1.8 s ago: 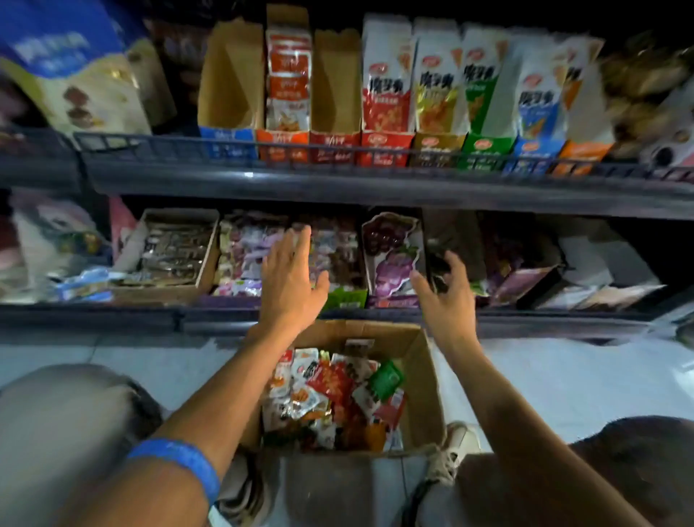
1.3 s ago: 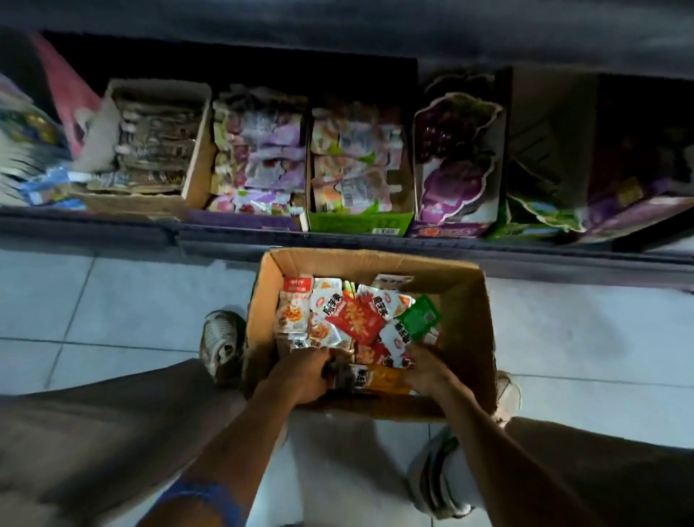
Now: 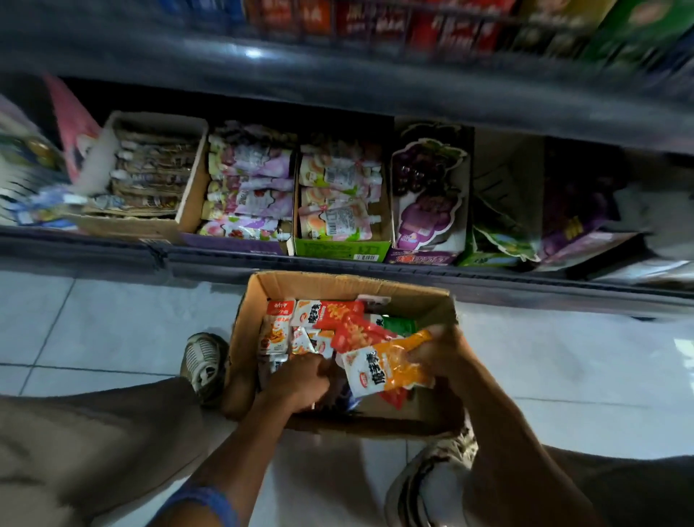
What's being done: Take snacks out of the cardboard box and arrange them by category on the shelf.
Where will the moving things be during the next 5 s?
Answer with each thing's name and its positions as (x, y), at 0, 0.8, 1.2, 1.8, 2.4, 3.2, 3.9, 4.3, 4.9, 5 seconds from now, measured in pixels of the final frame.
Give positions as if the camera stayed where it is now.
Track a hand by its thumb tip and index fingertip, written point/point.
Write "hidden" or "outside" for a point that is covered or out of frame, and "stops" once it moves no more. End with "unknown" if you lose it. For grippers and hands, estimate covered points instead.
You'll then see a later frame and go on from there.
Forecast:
orange and white konjac snack packet: (387, 364) (420, 136) (408, 108) (447, 100) (518, 91) outside outside outside outside outside
bunch of red and white konjac snack packets: (352, 337) (395, 25) (423, 40) (405, 10) (417, 50) outside outside outside outside outside
left hand: (326, 377)/(327, 368) (434, 82)/(424, 78) (445, 107)/(431, 77) (473, 68)/(471, 55) (486, 83)/(461, 65) (582, 14)/outside outside outside outside outside
right hand: (400, 356)/(408, 347) (448, 178)/(446, 181) (439, 114)/(449, 161) (438, 106)/(466, 4) (499, 95)/(536, 56) outside outside outside outside outside

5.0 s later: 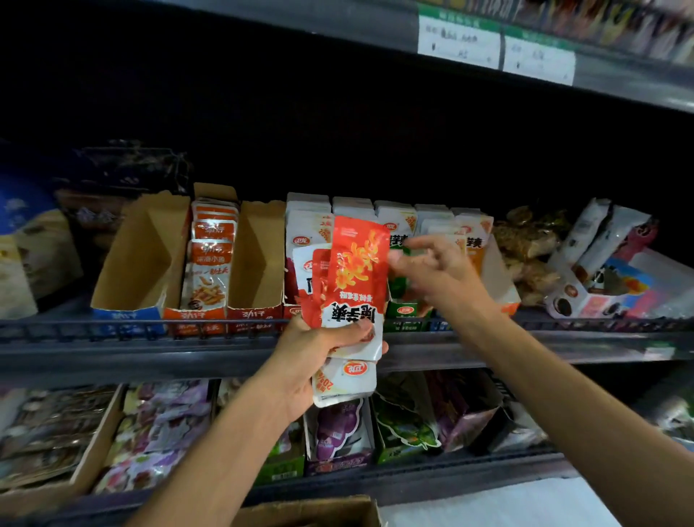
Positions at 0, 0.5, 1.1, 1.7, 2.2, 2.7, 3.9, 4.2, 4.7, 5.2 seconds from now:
bunch of red and white konjac snack packets: (346, 304) (328, 315) (321, 314) (298, 331) (322, 325) (326, 313) (72, 286) (47, 295) (37, 289) (55, 290)
small orange and white fish snack packet: hidden (310, 393) (289, 396) (265, 402) (261, 355) (262, 344) (274, 275) (229, 233) (193, 243) (181, 285)
left hand: (375, 333)/(370, 313) (317, 318)/(320, 309) (298, 312)/(306, 308) (308, 335)/(303, 316) (273, 321)/(295, 313) (290, 306)/(303, 310) (87, 281)/(100, 269) (57, 290)/(69, 280) (47, 285)/(58, 275) (64, 281)/(75, 270)
right hand: (393, 258)/(401, 246) (380, 268)/(378, 265) (357, 283)/(356, 250) (302, 298)/(324, 209) (322, 306)/(322, 290) (317, 305)/(319, 287) (239, 228)/(240, 247) (213, 218)/(223, 206) (186, 242)/(197, 208) (146, 311)/(181, 326)

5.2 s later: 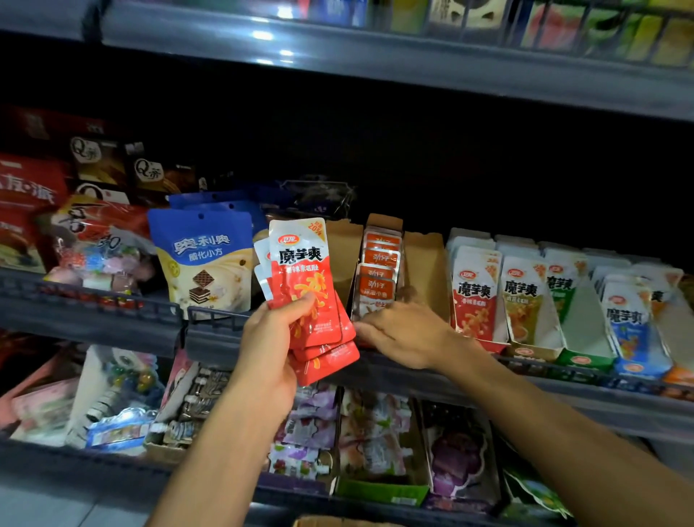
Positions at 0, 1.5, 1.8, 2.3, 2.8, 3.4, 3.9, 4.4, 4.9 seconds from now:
bunch of red and white konjac snack packets: (307, 299) (308, 303) (305, 302) (294, 292) (277, 294) (340, 312) (327, 310) (338, 305) (343, 298)
small orange and white fish snack packet: (375, 304) (381, 278) (383, 274) (379, 285) (381, 291) stops
red and white konjac snack packet: hidden hidden hidden hidden hidden (356, 290) (448, 248) (433, 231) (433, 227)
left hand: (319, 293)/(315, 283) (320, 302)/(316, 292) (318, 299)/(314, 289) (305, 290)/(299, 279) (292, 291)/(283, 279) (347, 298)/(346, 283) (334, 295)/(338, 288) (346, 289)/(347, 285) (347, 280)/(348, 274)
right hand: (352, 324)/(367, 340) (341, 318)/(358, 333) (340, 324)/(357, 338) (336, 305)/(367, 328) (334, 328)/(344, 331) (348, 269)/(351, 256) (464, 224)/(473, 211) (451, 206)/(444, 187) (445, 201)/(444, 188)

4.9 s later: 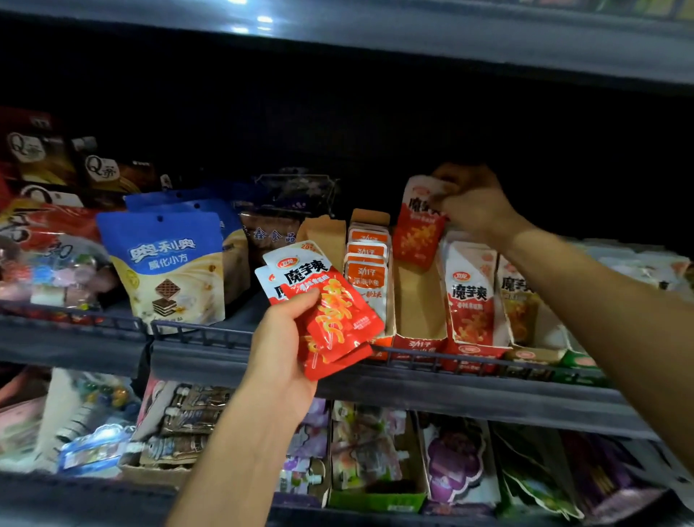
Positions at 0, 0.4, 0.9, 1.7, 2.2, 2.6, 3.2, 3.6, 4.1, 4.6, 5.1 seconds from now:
bunch of red and white konjac snack packets: (321, 308) (366, 335) (396, 338) (409, 351) (466, 344) (495, 282) (476, 301) (476, 307) (472, 291) stops
red and white konjac snack packet: (421, 222) (511, 231) (473, 294) hidden hidden hidden hidden hidden hidden hidden hidden
red and white konjac snack packet: hidden hidden hidden (489, 296) (507, 272) (507, 272) hidden hidden hidden hidden hidden
left hand: (325, 287)/(327, 279) (377, 318)/(378, 305) (417, 325)/(409, 313) (437, 326)/(428, 318) (480, 344)/(479, 322) (490, 384)/(483, 315) (483, 384)/(492, 350) (480, 383)/(493, 361) (482, 385)/(497, 358) (462, 369)/(457, 322) outside/(341, 517)
right hand: (434, 192)/(432, 178) (527, 204)/(532, 182) (486, 272)/(489, 249) (496, 291)/(501, 280) (480, 323)/(472, 309) (510, 281)/(511, 271) (479, 370)/(465, 342) (467, 361)/(457, 339) (489, 319)/(476, 282) (487, 338)/(509, 287) outside

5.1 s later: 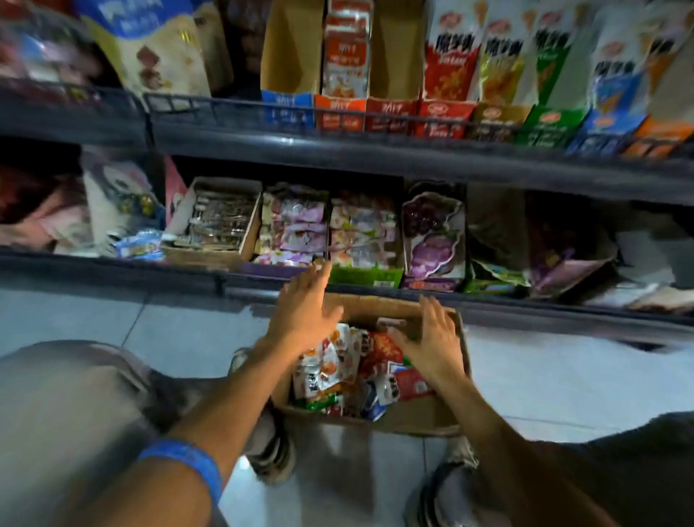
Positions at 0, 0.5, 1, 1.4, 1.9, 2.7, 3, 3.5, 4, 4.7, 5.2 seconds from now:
small red and white fish snack packet: hidden (332, 358) (329, 354) (366, 332) (407, 286) (418, 186) (436, 189) (450, 174) (429, 175) (485, 129) outside
bunch of orange and green snack packets: hidden hidden (347, 377) (365, 347) (412, 299) (418, 230) (416, 212) (404, 203) (384, 181) (394, 164) (308, 72)
orange and white konjac snack packet: hidden hidden hidden hidden (408, 284) (399, 215) (407, 189) (404, 185) (384, 168) (383, 157) (290, 65)
left hand: (342, 305)/(326, 259) (329, 375)/(320, 342) (330, 379)/(323, 354) (332, 344)/(329, 331) (400, 243)/(399, 225) (425, 201)/(411, 192) (440, 198)/(430, 181) (421, 168)/(411, 165) (415, 163)/(399, 148) (413, 145)/(395, 133) (327, 51)/(319, 41)
right hand: (389, 328)/(421, 297) (355, 378)/(361, 374) (332, 369)/(338, 371) (376, 343)/(380, 344) (425, 276)/(430, 278) (442, 171)/(437, 179) (438, 173)/(435, 168) (447, 157)/(445, 163) (419, 179)/(425, 141) (495, 145)/(503, 134) outside

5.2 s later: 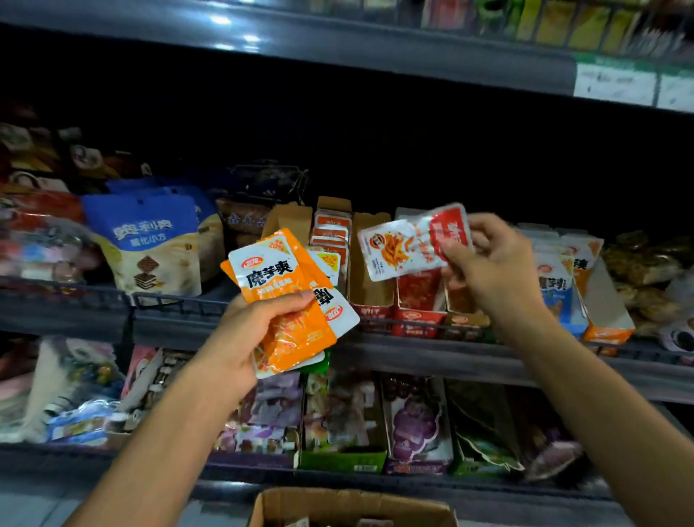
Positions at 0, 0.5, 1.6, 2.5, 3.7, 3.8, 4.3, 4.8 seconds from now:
small red and white fish snack packet: (415, 241) (370, 229) (369, 237) stops
bunch of orange and green snack packets: (298, 309) (287, 290) (289, 301) (257, 289) (354, 323) (379, 328) (470, 338) (511, 325)
orange and white konjac snack packet: (282, 303) (277, 288) (311, 287) (361, 231) (403, 319) (431, 327) (549, 328) (624, 252)
left hand: (316, 298)/(309, 278) (304, 279)/(298, 267) (331, 297)/(315, 278) (250, 259)/(264, 269) (374, 294)/(374, 293) (401, 303)/(401, 301) (483, 318)/(477, 317) (533, 302)/(518, 307)
right hand: (444, 240)/(448, 233) (373, 206)/(372, 206) (312, 278)/(320, 282) (370, 238)/(371, 230) (399, 315)/(403, 302) (415, 324)/(426, 309) (563, 308)/(561, 305) (644, 252)/(650, 246)

